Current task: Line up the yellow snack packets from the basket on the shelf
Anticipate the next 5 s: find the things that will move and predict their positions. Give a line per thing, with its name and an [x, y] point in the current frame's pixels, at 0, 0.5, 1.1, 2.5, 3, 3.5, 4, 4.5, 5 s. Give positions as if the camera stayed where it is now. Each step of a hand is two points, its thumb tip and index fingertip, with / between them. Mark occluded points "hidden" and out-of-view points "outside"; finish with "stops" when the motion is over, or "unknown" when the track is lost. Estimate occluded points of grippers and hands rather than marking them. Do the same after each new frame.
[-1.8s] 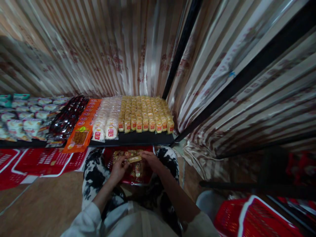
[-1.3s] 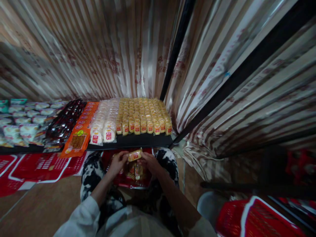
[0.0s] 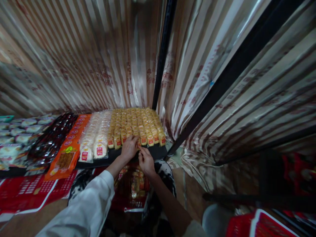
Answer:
yellow snack packet: hidden hidden hidden hidden hidden [125, 172] [129, 172] [141, 161] [154, 146]
left hand: [136, 142]/[140, 137] [134, 150]/[138, 143] [134, 155]/[137, 145] unknown

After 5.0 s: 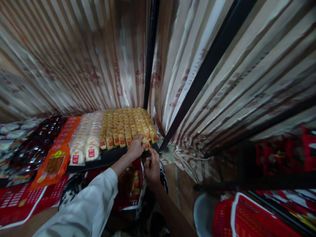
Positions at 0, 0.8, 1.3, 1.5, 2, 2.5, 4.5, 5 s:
right hand: [149, 158]/[149, 148] [149, 152]/[148, 141] stops

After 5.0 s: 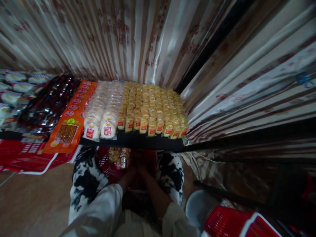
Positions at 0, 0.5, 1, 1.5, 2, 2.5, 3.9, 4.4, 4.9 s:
yellow snack packet: hidden [133, 160] [137, 162] [151, 150] [158, 138] [159, 134] [159, 131] stops

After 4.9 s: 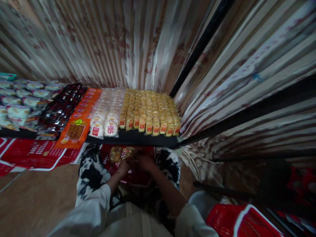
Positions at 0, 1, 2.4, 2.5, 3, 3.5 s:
yellow snack packet: [132, 158] [139, 151] [142, 131] [143, 130] stops
right hand: [138, 163]/[135, 160] [142, 154]/[144, 145] [149, 139]/[145, 132] [150, 138]/[147, 132] [149, 139]/[149, 129] [149, 139]/[149, 129]

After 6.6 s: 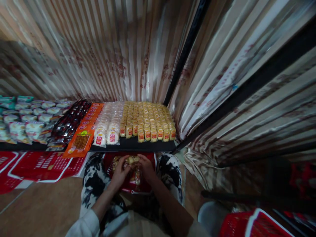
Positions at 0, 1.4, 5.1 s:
yellow snack packet: [133, 160] [136, 133] [136, 133]
left hand: [130, 165]/[129, 157] [136, 133]/[133, 129] unknown
right hand: [138, 159]/[137, 156] [144, 145]/[140, 136] unknown

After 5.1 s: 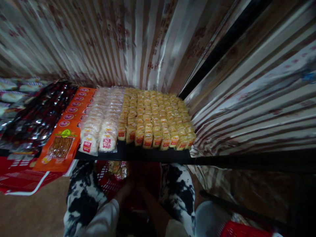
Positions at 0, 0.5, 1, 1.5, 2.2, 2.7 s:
yellow snack packet: hidden hidden [135, 170] [126, 176] [131, 142] [131, 140]

